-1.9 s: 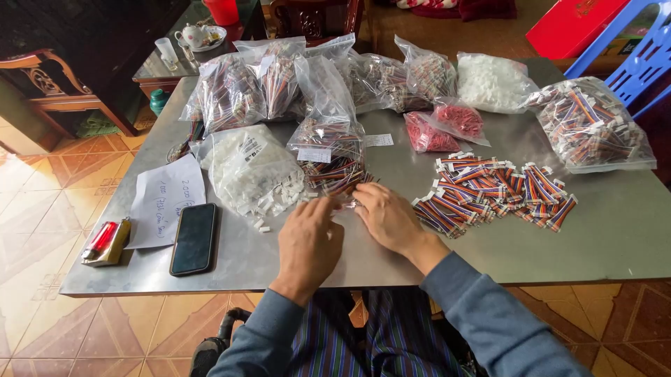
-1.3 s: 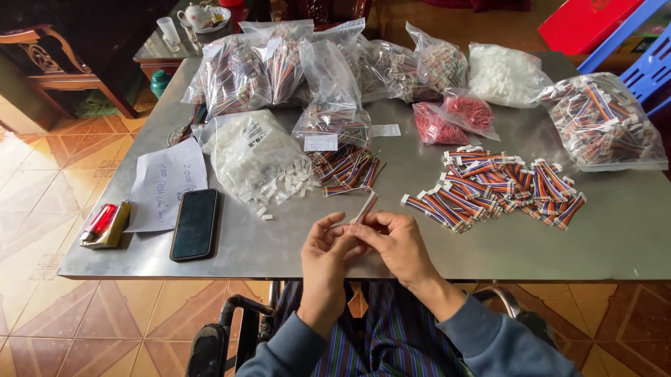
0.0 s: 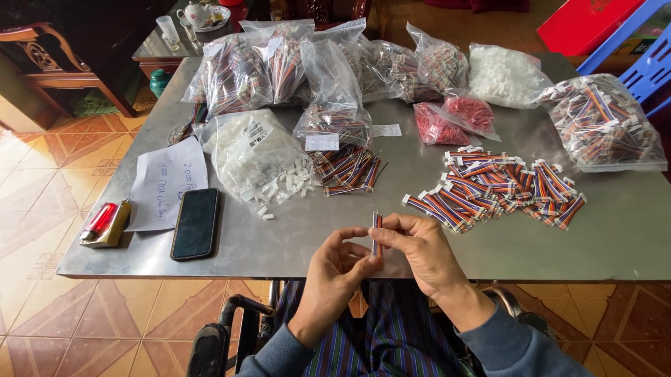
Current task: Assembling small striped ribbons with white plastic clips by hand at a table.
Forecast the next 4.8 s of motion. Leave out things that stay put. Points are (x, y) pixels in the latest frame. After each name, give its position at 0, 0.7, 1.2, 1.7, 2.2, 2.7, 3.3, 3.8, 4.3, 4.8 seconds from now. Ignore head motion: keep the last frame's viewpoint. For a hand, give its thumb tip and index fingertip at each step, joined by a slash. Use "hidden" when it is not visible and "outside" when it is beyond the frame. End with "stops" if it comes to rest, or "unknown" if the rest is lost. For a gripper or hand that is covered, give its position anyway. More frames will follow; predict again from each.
striped ribbon cable: (375, 235) (380, 274) (378, 251) (375, 229) (379, 224) (381, 225) (385, 230) (382, 227) stops
small white plastic clip: (268, 217) (268, 217) (268, 217) (314, 217) (367, 218) (371, 220) (376, 224) (374, 225) stops
left hand: (378, 257)/(370, 233) (373, 241)/(367, 244) (343, 234)/(344, 241) (272, 226)/(277, 220) (362, 217)/(368, 212) (367, 218)/(372, 213) (372, 222)/(374, 214) (371, 227)/(374, 213) stops
right hand: (371, 232)/(376, 242) (360, 259)/(368, 267) (343, 242)/(343, 254) (369, 232)/(373, 240) (380, 226)/(381, 237) (384, 228)/(385, 235) (384, 231)/(387, 241) (383, 228)/(384, 236) (377, 231)/(384, 238) (381, 222)/(379, 233)

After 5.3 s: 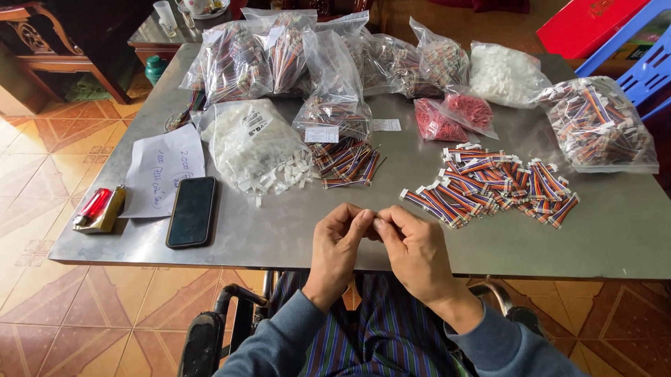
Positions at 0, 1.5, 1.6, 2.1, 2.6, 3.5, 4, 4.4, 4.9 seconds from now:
striped ribbon cable: hidden hidden hidden (336, 188) (373, 206) (377, 219) (370, 251) (375, 255) (379, 257)
left hand: (371, 208)/(379, 221) (332, 194)/(337, 188) (328, 196)/(334, 191) (316, 199)/(325, 184) (368, 230)/(352, 192) (371, 241)/(359, 197) (371, 222)/(367, 220) (374, 227)/(369, 227) (379, 225)/(376, 229)
right hand: (376, 217)/(371, 229) (430, 203)/(428, 209) (430, 205)/(431, 209) (436, 199)/(438, 197) (356, 223)/(360, 225) (372, 217)/(372, 220) (351, 230)/(361, 241) (359, 234)/(370, 245) (364, 236)/(375, 249)

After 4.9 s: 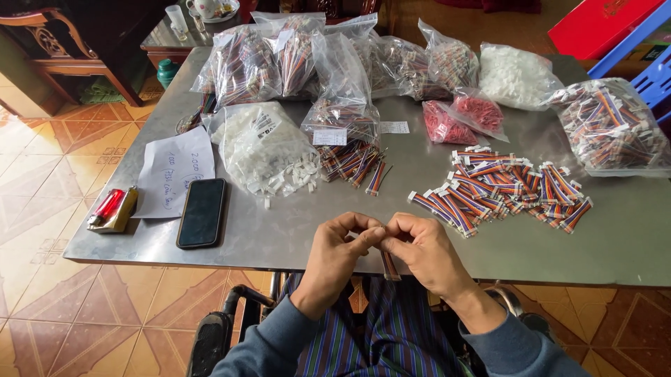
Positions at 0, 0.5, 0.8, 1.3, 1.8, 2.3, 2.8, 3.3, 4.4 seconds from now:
striped ribbon cable: (387, 260) (397, 264) (392, 258) (390, 246) (388, 234) (386, 222) stops
small white plastic clip: (266, 203) (266, 203) (266, 203) (266, 203) (266, 203) (311, 215) (362, 227) (376, 218) (375, 217)
left hand: (387, 228)/(384, 232) (383, 231)/(380, 233) (387, 229)/(375, 234) (376, 222)/(375, 226) (365, 220)/(364, 231) (278, 203)/(257, 200) (368, 233)/(364, 219) (378, 220)/(373, 213) (372, 212)/(378, 208)
right hand: (372, 238)/(382, 251) (375, 239)/(391, 254) (376, 236)/(385, 249) (377, 231)/(383, 242) (368, 227)/(366, 238) (384, 220)/(385, 227) (382, 223)/(382, 234) (385, 222)/(384, 231) (387, 221)/(386, 229)

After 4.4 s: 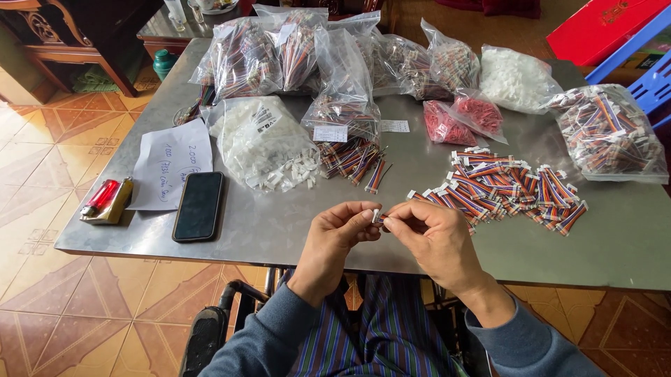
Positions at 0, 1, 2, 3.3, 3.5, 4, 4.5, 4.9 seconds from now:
striped ribbon cable: (385, 220) (389, 222) (391, 216) (392, 218) (388, 217) (385, 216) (377, 228) (371, 237)
small white plastic clip: (375, 216) (383, 218) (383, 214) (383, 215) (380, 213) (376, 210) (371, 223) (368, 231)
left hand: (372, 210)/(377, 206) (380, 220)/(381, 207) (378, 218)/(383, 206) (380, 214)/(384, 202) (376, 213)/(381, 202) (374, 209)/(377, 200) (369, 216)/(374, 230) (362, 219)/(364, 233)
right hand: (387, 220)/(386, 228) (390, 222)/(389, 232) (395, 215)/(394, 227) (390, 214)/(393, 221) (390, 215)/(390, 224) (383, 213)/(378, 226) (371, 224)/(369, 236) (372, 223)/(370, 234)

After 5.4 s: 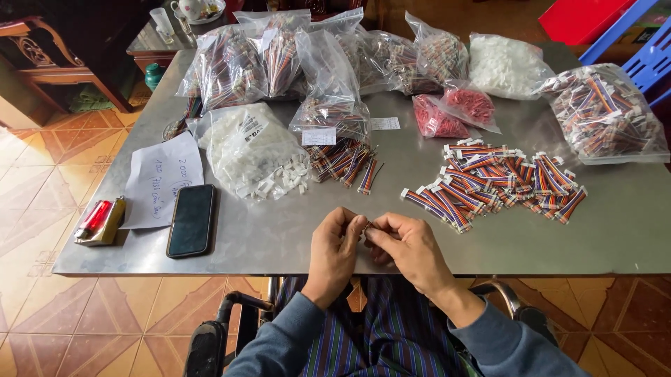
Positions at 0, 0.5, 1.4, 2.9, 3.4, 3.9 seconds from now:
striped ribbon cable: (369, 236) (436, 196) hidden hidden hidden hidden
small white plastic clip: (365, 227) (422, 183) hidden hidden hidden hidden
striped ribbon cable: (368, 176) (368, 176) (377, 210) (371, 255) (382, 260) hidden
left hand: (363, 217)/(362, 231) (371, 190)/(354, 184) (377, 235)/(361, 227) (367, 225)/(360, 226) (376, 226)/(369, 230) (357, 219)/(355, 227)
right hand: (366, 230)/(365, 238) (429, 199)/(436, 184) (367, 231)/(369, 236) (352, 239)/(361, 247) (365, 246)/(376, 256) (357, 230)/(361, 232)

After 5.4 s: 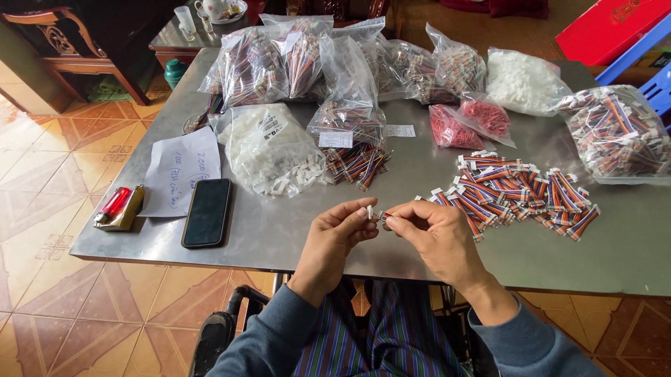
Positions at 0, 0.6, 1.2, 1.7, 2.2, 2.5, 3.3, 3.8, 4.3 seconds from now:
small white plastic clip: (370, 212) (377, 213) (380, 216) (386, 218) (383, 216) (385, 218) (383, 216) (378, 215) hidden
left hand: (367, 210)/(374, 202) (373, 209)/(380, 205) (376, 211)/(382, 207) (384, 221)/(385, 208) (381, 222)/(384, 209) (381, 223)/(386, 210) (378, 217)/(382, 206) (375, 218)/(379, 207) (379, 215)/(388, 224)

